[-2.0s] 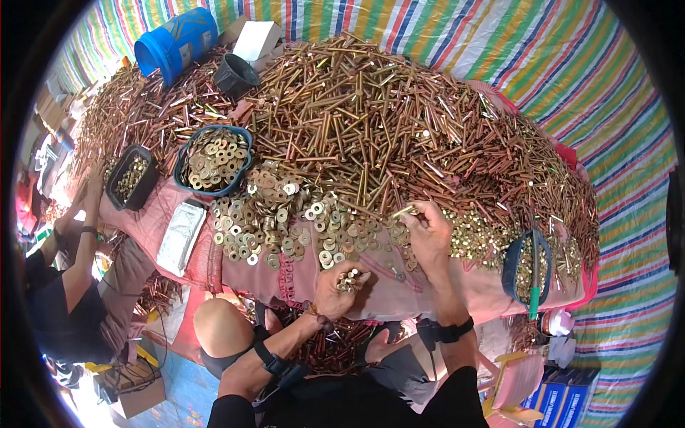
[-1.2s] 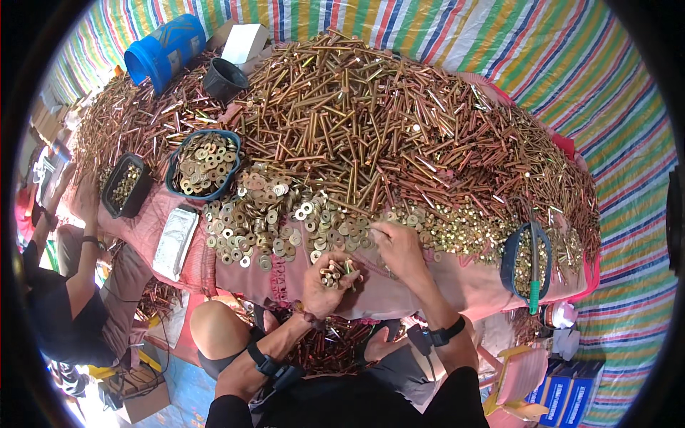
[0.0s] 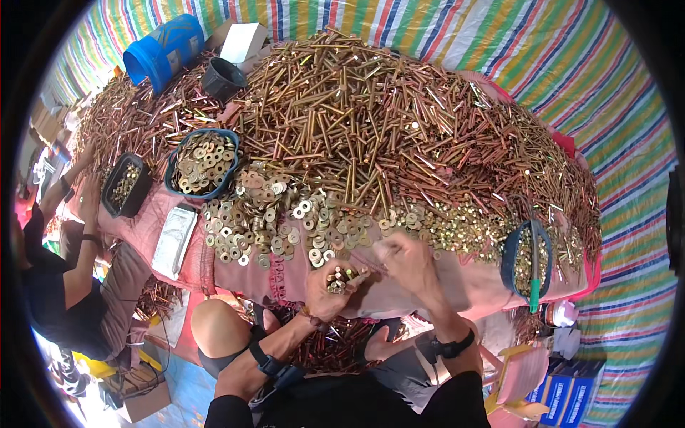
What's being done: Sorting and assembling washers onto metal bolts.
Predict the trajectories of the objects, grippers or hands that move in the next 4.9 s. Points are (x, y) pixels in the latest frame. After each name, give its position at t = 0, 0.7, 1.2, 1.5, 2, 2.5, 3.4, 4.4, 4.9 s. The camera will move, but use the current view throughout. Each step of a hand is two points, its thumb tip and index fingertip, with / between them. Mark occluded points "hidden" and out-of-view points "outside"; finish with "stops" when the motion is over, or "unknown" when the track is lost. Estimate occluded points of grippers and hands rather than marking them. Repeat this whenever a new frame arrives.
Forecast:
brass-colored bolt: (351, 274) (353, 274) (362, 272) (360, 271) (361, 269) (359, 269) (361, 269) stops
copper-colored metal sleeve: hidden (416, 190) (375, 258) (378, 260) hidden hidden hidden hidden hidden
right hand: (378, 248)/(380, 251) (410, 191)/(415, 184) (383, 242)/(387, 239) (367, 265)/(377, 255) (376, 264)/(375, 256) (400, 216)/(408, 218) (396, 217)/(400, 212) (371, 269)/(364, 257) (369, 274)/(370, 262)

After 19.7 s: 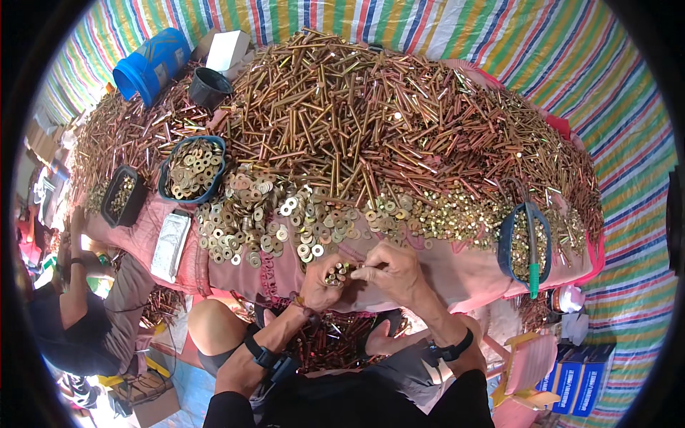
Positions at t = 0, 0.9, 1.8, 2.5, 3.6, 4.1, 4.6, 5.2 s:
bunch of brass-colored bolts: (337, 274) (320, 264) (327, 265) (322, 271) (331, 271) (326, 270) (330, 273) (334, 273)
brass-colored bolt: (358, 267) (370, 299) hidden hidden hidden hidden hidden hidden
left hand: (345, 276)/(349, 266) (345, 262)/(342, 258) (346, 266)/(341, 257) (341, 269)/(336, 263) (344, 270)/(343, 258) stops
right hand: (356, 278)/(361, 262) (361, 274)/(365, 271) (351, 236)/(351, 245) (348, 255)/(350, 252) (384, 196)/(387, 198) (364, 215)/(366, 201) (364, 223)/(367, 213) (383, 184)/(382, 186)

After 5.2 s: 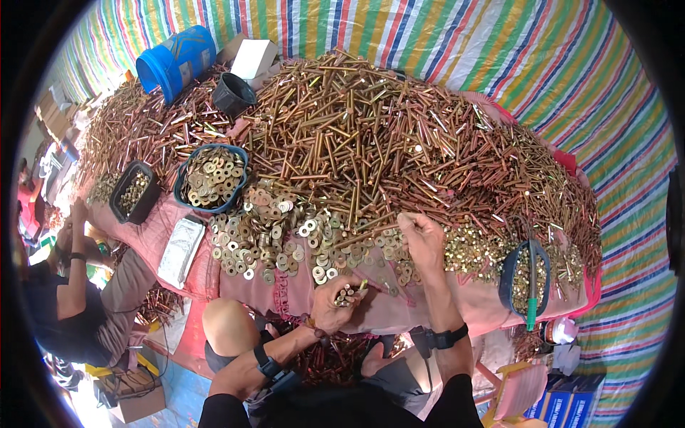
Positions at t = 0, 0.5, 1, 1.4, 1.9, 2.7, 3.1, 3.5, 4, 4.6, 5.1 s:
bunch of brass-colored bolts: (346, 295) (353, 296) (352, 296) (353, 298) (351, 299) (354, 301) (354, 300) (352, 301) (347, 299) (334, 287) (341, 294)
left hand: (360, 293)/(356, 283) (366, 294)/(362, 284) (358, 298)/(360, 285) (358, 300)/(363, 285) (355, 300)/(360, 286) (359, 306)/(364, 290) (357, 306)/(366, 288) (354, 305)/(362, 287) (360, 294)/(359, 285) stops
right hand: (401, 215)/(399, 216) (386, 209)/(393, 224) (373, 236)/(371, 230) (389, 238)/(375, 226) (376, 229)/(368, 223) (381, 241)/(371, 230) (369, 243)/(365, 237) (382, 204)/(382, 200) (385, 237)/(386, 231) (389, 239)/(388, 240) (392, 227)/(395, 226)

